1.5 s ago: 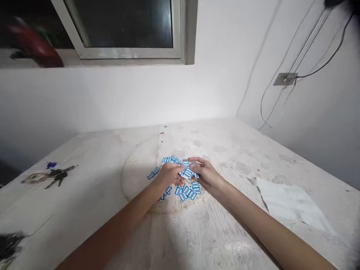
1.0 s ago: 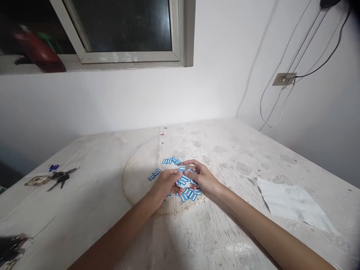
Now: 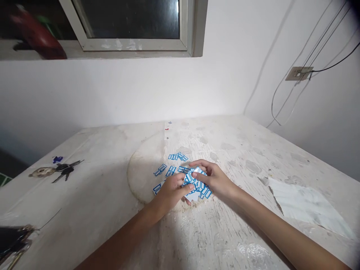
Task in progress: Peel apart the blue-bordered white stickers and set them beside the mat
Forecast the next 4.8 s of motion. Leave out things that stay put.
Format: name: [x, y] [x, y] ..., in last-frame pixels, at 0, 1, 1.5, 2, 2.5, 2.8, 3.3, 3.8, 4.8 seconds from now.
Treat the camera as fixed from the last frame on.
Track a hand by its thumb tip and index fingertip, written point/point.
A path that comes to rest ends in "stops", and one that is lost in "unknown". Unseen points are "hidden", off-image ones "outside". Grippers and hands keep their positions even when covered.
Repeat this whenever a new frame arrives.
bunch of blue-bordered stickers: [193, 185] [192, 185] [193, 182] [187, 180] [189, 178] [193, 174] [190, 172] [205, 158] [202, 163]
left hand: [199, 185]/[197, 184] [196, 183]/[190, 173] [197, 184]/[190, 173] [188, 173]/[185, 175] [188, 174]/[185, 176] [186, 170]/[189, 167] [191, 177]/[190, 183] [165, 160]/[169, 165] [167, 186]/[166, 180]
right hand: [192, 174]/[189, 167] [191, 180]/[187, 168] [193, 175]/[190, 165] [195, 176]/[189, 168] [188, 179]/[193, 180] [200, 179]/[200, 184] [192, 174]/[191, 175] [206, 155]/[209, 164] [201, 163]/[204, 165]

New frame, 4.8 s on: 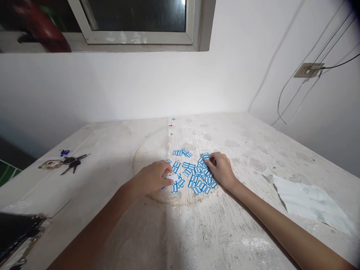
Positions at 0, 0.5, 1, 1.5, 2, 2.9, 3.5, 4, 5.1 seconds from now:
white-backed sticker piece: [173, 178] [173, 179] [173, 179] [175, 179] [190, 176] [195, 179] [194, 174] [196, 171] [174, 165]
left hand: [172, 180]/[171, 175] [172, 183]/[171, 178] [174, 180]/[174, 179] [179, 180]/[175, 182] [190, 175]/[190, 173] [195, 183]/[200, 173] [195, 171]/[194, 167] [195, 174]/[194, 166] [176, 167]/[174, 160]
right hand: [205, 159]/[208, 161] [208, 158]/[210, 150] [208, 157]/[210, 150] [210, 156]/[210, 148] [196, 175]/[192, 169] [200, 176]/[199, 172] [197, 172]/[195, 173] [199, 165]/[203, 172] [204, 159]/[204, 160]

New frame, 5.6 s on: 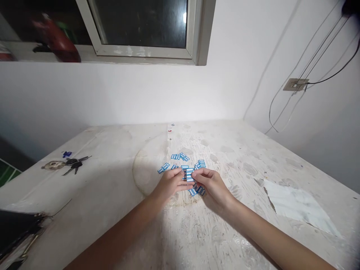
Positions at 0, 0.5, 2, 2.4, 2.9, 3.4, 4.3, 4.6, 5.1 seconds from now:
small stack of blue-bordered stickers: [188, 175] [189, 176] [174, 191] [179, 194] [180, 200] [177, 200] [192, 244] [189, 245] [189, 249]
left hand: [191, 169]/[186, 178] [196, 176]/[194, 179] [179, 190]/[180, 192] [182, 193]/[186, 195] [184, 197]/[187, 200] [179, 191]/[182, 204] [186, 241]/[197, 244] [182, 252]/[195, 254] [183, 250]/[195, 259]
right hand: [191, 174]/[193, 176] [194, 169]/[195, 174] [195, 177]/[191, 170] [181, 192]/[183, 187] [180, 194]/[185, 196] [180, 193]/[181, 195] [204, 245]/[198, 250] [200, 248]/[195, 256] [201, 254]/[189, 248]

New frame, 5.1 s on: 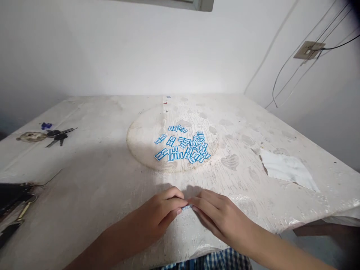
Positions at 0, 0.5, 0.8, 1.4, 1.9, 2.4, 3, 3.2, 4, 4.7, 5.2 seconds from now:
small stack of blue-bordered stickers: [187, 206] [188, 205] [185, 207] [187, 205] [190, 205] [189, 203] [172, 167] [165, 163] [169, 173] [170, 177] [171, 179]
four-label blue-bordered sticker piece: hidden hidden hidden hidden hidden hidden hidden hidden [197, 146] [189, 173] [189, 173]
right hand: [198, 209]/[186, 206] [198, 208]/[186, 207] [199, 207]/[187, 210] [198, 207]/[186, 206] [197, 208]/[186, 207] [197, 205]/[192, 210] [197, 148]/[194, 142] [201, 143]/[205, 143] [200, 146]/[201, 147] [193, 166]/[190, 169] [182, 158]/[178, 152]

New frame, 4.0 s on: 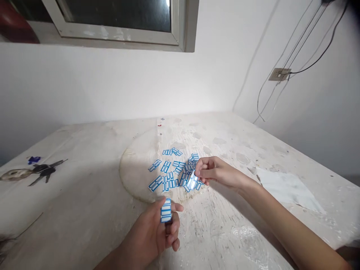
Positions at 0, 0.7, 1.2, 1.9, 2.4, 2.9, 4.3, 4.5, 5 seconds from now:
small stack of blue-bordered stickers: [166, 210] [167, 214] [168, 215] [171, 216] [172, 220] [163, 207] [176, 203] [176, 203] [173, 201]
four-label blue-bordered sticker piece: [192, 181] [186, 212] stops
blue-bordered sticker piece: hidden hidden hidden [176, 192] [172, 214] [181, 193] [177, 200] [176, 200] hidden
left hand: [170, 197]/[182, 209] [169, 198]/[180, 217] [168, 201]/[179, 220] [167, 197]/[187, 214] [170, 199]/[181, 228] [174, 212]/[174, 214] [176, 209]/[184, 215] [175, 209]/[184, 218] [170, 198]/[175, 208]
right hand: [197, 175]/[198, 175] [192, 198]/[189, 202] [179, 187]/[175, 179] [178, 182]/[174, 182] [173, 212]/[169, 210] [180, 187]/[181, 187] [177, 197]/[169, 195] [178, 196]/[167, 195] [176, 207]/[167, 195]

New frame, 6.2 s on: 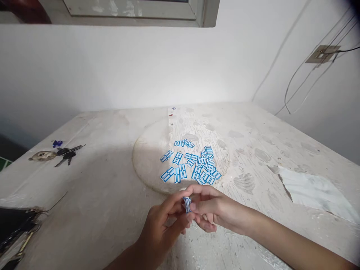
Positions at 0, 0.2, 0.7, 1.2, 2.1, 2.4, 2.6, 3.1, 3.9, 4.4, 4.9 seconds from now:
small stack of blue-bordered stickers: [187, 204] [187, 204] [189, 202] [190, 202] [193, 207] [191, 212] [193, 207] [193, 211] [182, 196] [183, 197] [184, 198]
left hand: [191, 214]/[192, 196] [191, 214]/[192, 196] [185, 202]/[190, 196] [182, 194]/[192, 204] [189, 196]/[187, 210] [191, 199]/[189, 217] [190, 198]/[189, 215] [196, 211]/[198, 222] [189, 196]/[188, 209] [191, 197]/[188, 212] [191, 198]/[187, 211]
right hand: [188, 207]/[181, 201] [187, 207]/[184, 206] [190, 204]/[196, 205] [190, 203]/[195, 207] [193, 207]/[197, 224] [198, 214]/[191, 224] [197, 209]/[196, 220] [194, 213]/[201, 224] [211, 182]/[201, 178] [207, 180]/[203, 182] [203, 178]/[202, 178]

